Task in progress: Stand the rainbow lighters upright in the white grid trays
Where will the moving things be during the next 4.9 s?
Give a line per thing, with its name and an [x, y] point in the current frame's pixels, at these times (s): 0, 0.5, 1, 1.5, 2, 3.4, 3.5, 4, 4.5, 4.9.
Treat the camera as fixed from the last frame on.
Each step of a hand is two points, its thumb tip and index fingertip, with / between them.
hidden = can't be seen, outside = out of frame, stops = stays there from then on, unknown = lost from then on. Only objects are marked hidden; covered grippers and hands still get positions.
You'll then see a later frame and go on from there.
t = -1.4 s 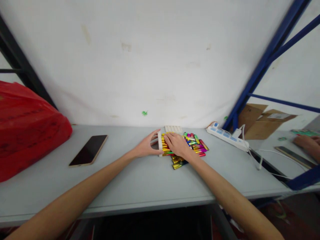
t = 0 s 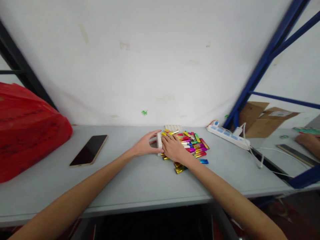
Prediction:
white grid tray: [159, 143] [154, 143] [154, 144] [149, 136] [141, 131] [156, 128] stops
white grid tray: [173, 128] [173, 128] [173, 128] [173, 128] [173, 128] [173, 127] [174, 128] [162, 123] [141, 156] [149, 152]
left hand: [163, 152]/[162, 132] [156, 150]/[158, 131] [156, 150]/[158, 132] [151, 142]/[146, 129] [144, 137]/[136, 131] [168, 131]/[168, 130] [168, 130]/[168, 131] [154, 124]/[152, 124] [132, 167]/[126, 167] [142, 159]/[139, 156]
right hand: [160, 144]/[160, 141] [161, 145]/[162, 144] [156, 149]/[157, 145] [159, 147]/[158, 141] [154, 135]/[154, 134] [181, 128]/[179, 130] [181, 129]/[179, 130] [178, 132]/[176, 132] [179, 133]/[177, 133] [179, 123]/[178, 122]

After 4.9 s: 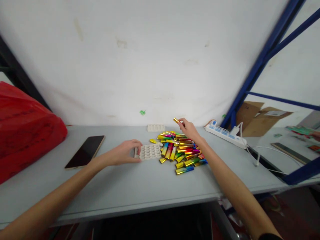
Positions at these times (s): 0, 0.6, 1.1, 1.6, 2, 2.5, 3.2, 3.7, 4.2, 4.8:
white grid tray: [149, 152] [156, 149] [155, 150] [155, 150] [156, 150] [153, 151] [155, 150] [154, 152] [151, 150] [154, 148]
red and gold lighter: [178, 122] [174, 133] [161, 133] [167, 134] [159, 134] [145, 141] [142, 139] stops
left hand: [142, 160]/[138, 156] [149, 157]/[148, 144] [150, 159]/[147, 146] [150, 160]/[147, 146] [148, 160]/[147, 146] [148, 160]/[149, 145] [149, 160]/[148, 145] [146, 162]/[145, 146] [145, 160]/[146, 144] [149, 157]/[149, 144]
right hand: [178, 123]/[177, 121] [171, 124]/[166, 129] [165, 128]/[164, 135] [164, 131]/[169, 140] [158, 134]/[162, 141] [143, 143]/[149, 142] [162, 141]/[161, 139] [165, 140]/[166, 143] [161, 136]/[163, 134] [157, 131]/[157, 136]

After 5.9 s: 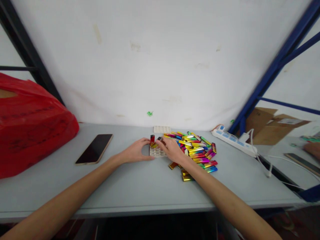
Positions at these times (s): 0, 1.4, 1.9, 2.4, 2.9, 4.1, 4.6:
silver and gold lighter: hidden hidden [179, 131] [168, 137] [167, 140] [154, 146] [152, 145]
right hand: [154, 141]/[159, 146] [183, 143]/[181, 142] [175, 132]/[175, 129] [166, 139]/[166, 135] [161, 140]/[171, 147] [152, 145]/[156, 148] [167, 137]/[166, 138]

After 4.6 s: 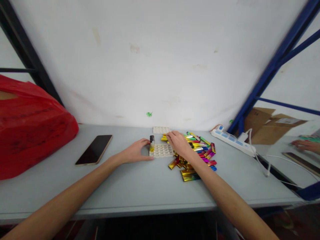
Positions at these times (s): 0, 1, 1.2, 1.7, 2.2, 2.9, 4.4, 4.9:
magenta and gold lighter: hidden [175, 135] [175, 135] [174, 134] [170, 139] [155, 147] [152, 148] [152, 148]
right hand: [167, 137]/[166, 138] [171, 137]/[172, 137] [174, 129]/[176, 134] [167, 132]/[170, 140] [164, 137]/[170, 145] [153, 147]/[157, 151] [178, 136]/[177, 134] [174, 128]/[173, 134]

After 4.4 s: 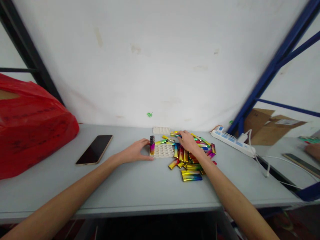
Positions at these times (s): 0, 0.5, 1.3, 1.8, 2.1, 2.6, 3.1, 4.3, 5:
blue and gold lighter: [178, 135] [176, 135] [172, 139] [160, 147] [155, 149] [150, 150] stops
right hand: [178, 137]/[177, 135] [174, 129]/[173, 134] [166, 136]/[171, 144] [157, 143]/[163, 150] [152, 150]/[158, 153] [164, 139]/[165, 142] [170, 141]/[169, 137] [164, 135]/[170, 143] [162, 139]/[170, 146]

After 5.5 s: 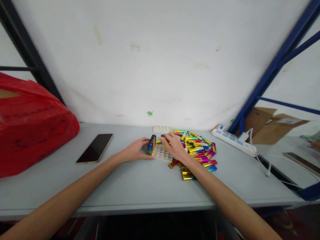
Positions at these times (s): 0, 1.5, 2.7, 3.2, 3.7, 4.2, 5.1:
green and gold lighter: hidden [167, 138] [174, 136] [172, 137] [170, 137] [161, 141] [157, 143]
right hand: [160, 137]/[165, 144] [168, 140]/[167, 138] [171, 129]/[172, 137] unknown

